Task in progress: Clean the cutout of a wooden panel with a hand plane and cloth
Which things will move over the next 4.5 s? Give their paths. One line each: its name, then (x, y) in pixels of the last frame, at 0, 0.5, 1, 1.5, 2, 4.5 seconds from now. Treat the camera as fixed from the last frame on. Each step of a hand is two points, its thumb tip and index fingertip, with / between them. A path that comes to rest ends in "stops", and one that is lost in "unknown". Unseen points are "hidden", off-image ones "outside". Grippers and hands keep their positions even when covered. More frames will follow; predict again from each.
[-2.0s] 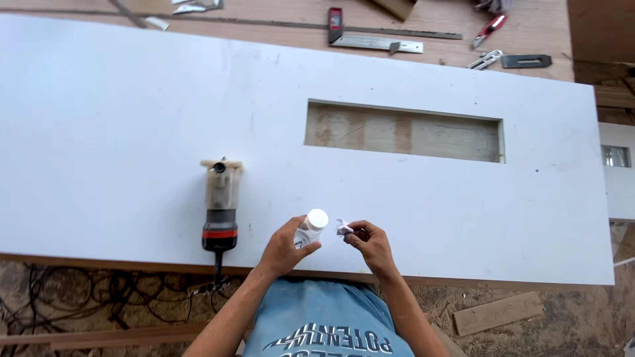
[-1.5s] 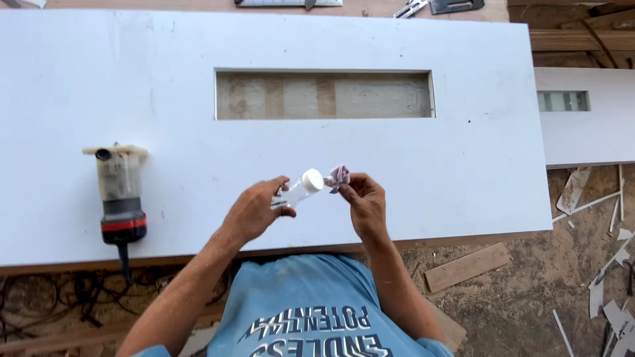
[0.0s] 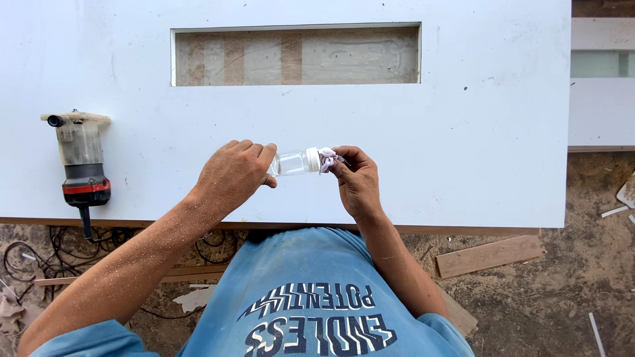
clear plastic bottle with white cap: (290, 163) (298, 158) (303, 156) (305, 155) (307, 153) hidden
small crumpled purple-white cloth: (329, 160) (336, 157) (337, 155) (338, 154) (339, 153) (377, 81)
left hand: (275, 185)/(267, 156) (277, 178)/(273, 153) (278, 174)/(275, 155) (283, 172)/(277, 155) (285, 168)/(279, 153) outside
right hand: (328, 161)/(334, 152) (336, 157)/(342, 151) (338, 155)/(341, 149) (338, 153)/(341, 146) (339, 152)/(342, 145) (379, 83)/(379, 78)

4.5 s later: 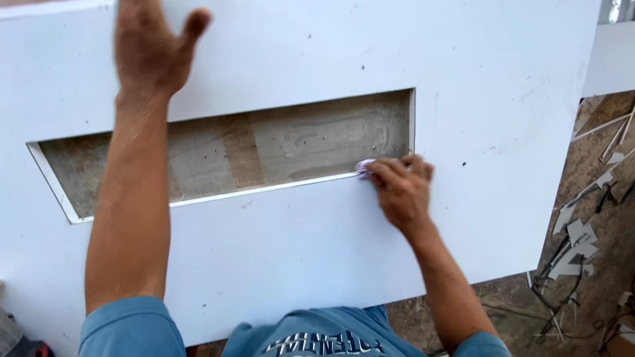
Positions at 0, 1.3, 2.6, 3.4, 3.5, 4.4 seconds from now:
small crumpled purple-white cloth: (365, 169) (83, 209) hidden (86, 205) (72, 209) (74, 211)
left hand: (207, 17)/outside outside outside outside outside outside
right hand: (369, 173)/(367, 164) (85, 215)/(78, 212) (64, 317)/(71, 322) (84, 214)/(83, 211) (75, 214)/(69, 212) (75, 214)/(67, 213)

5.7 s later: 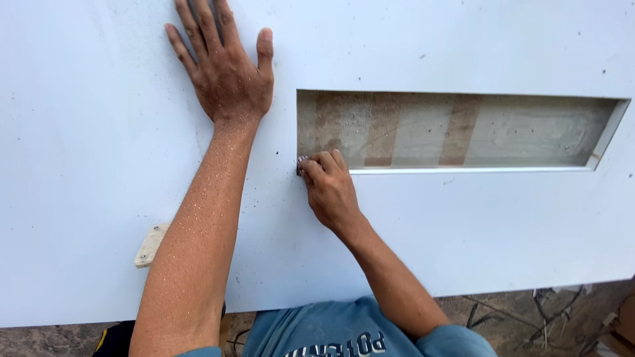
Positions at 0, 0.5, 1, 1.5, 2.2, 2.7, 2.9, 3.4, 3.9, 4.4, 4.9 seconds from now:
small crumpled purple-white cloth: (303, 165) (305, 163) (310, 166) (302, 168) (299, 171) (303, 169) (302, 174) (304, 171) (302, 173) (303, 167) (316, 163)
right hand: (306, 167)/(301, 166) (305, 163)/(304, 163) (317, 167)/(311, 168) (309, 171)/(300, 177) (300, 168)/(305, 170) (303, 166)/(303, 164) (303, 172)/(303, 171) (301, 167)/(301, 171) (300, 166)/(302, 170) (302, 164)/(301, 166) (316, 169)/(314, 165)

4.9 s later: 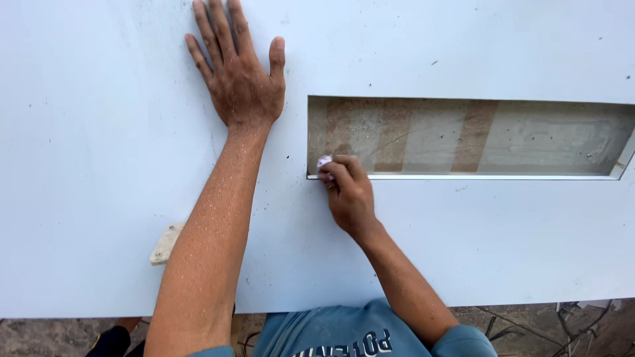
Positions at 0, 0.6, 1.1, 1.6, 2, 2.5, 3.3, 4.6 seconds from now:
small crumpled purple-white cloth: (324, 166) (313, 178) (313, 177) (315, 178) (313, 160) (308, 108) (334, 117) (333, 112)
left hand: (278, 35)/outside (278, 33)/outside (277, 32)/outside (278, 32)/outside (276, 30)/outside (278, 41)/outside (274, 47)/(227, 6) (270, 44)/(225, 1)
right hand: (325, 171)/(323, 167) (309, 173)/(311, 176) (312, 172)/(312, 176) (307, 175)/(313, 173) (307, 163)/(310, 163) (305, 109)/(303, 109) (324, 114)/(333, 108) (343, 100)/(338, 108)

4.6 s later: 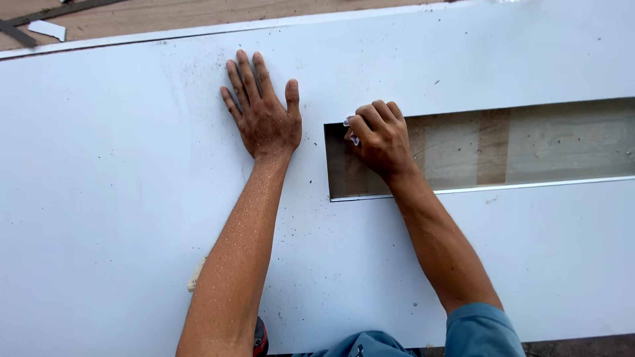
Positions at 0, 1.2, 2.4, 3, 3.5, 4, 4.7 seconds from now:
small crumpled purple-white cloth: (351, 131) (336, 132) (559, 111) outside outside outside outside
left hand: (291, 80)/(254, 53) (293, 79)/(256, 52) (313, 80)/(268, 54) (315, 80)/(268, 55) (314, 81)/(270, 58) (313, 85)/(270, 61) (258, 68)/(240, 95)
right hand: (359, 120)/(356, 127) (342, 117)/(340, 129) (565, 115)/(571, 110) outside outside outside outside

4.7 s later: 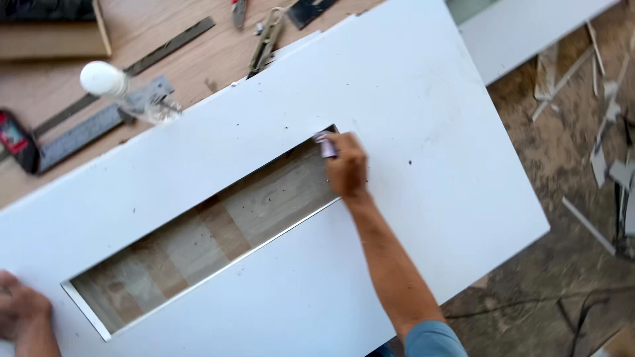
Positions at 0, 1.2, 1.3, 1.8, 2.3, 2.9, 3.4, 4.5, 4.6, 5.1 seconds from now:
small crumpled purple-white cloth: (325, 144) (294, 157) (292, 161) (377, 126) (340, 152) (359, 165) (348, 182) (357, 181) (339, 162) (345, 185)
left hand: outside/(7, 285) (366, 225)/(341, 199) (366, 226)/(342, 200) (363, 210)/(335, 190) (347, 181)/(335, 170) (301, 143)/(305, 135) (309, 148)/(310, 141) stops
right hand: (330, 145)/(325, 136) (290, 149)/(295, 153) (289, 153)/(297, 158) (377, 126)/(375, 123) (352, 170)/(347, 169) (361, 169)/(357, 167) (350, 177)/(351, 176) (351, 181)/(358, 182) (341, 156)/(343, 159) (353, 182)/(357, 177)

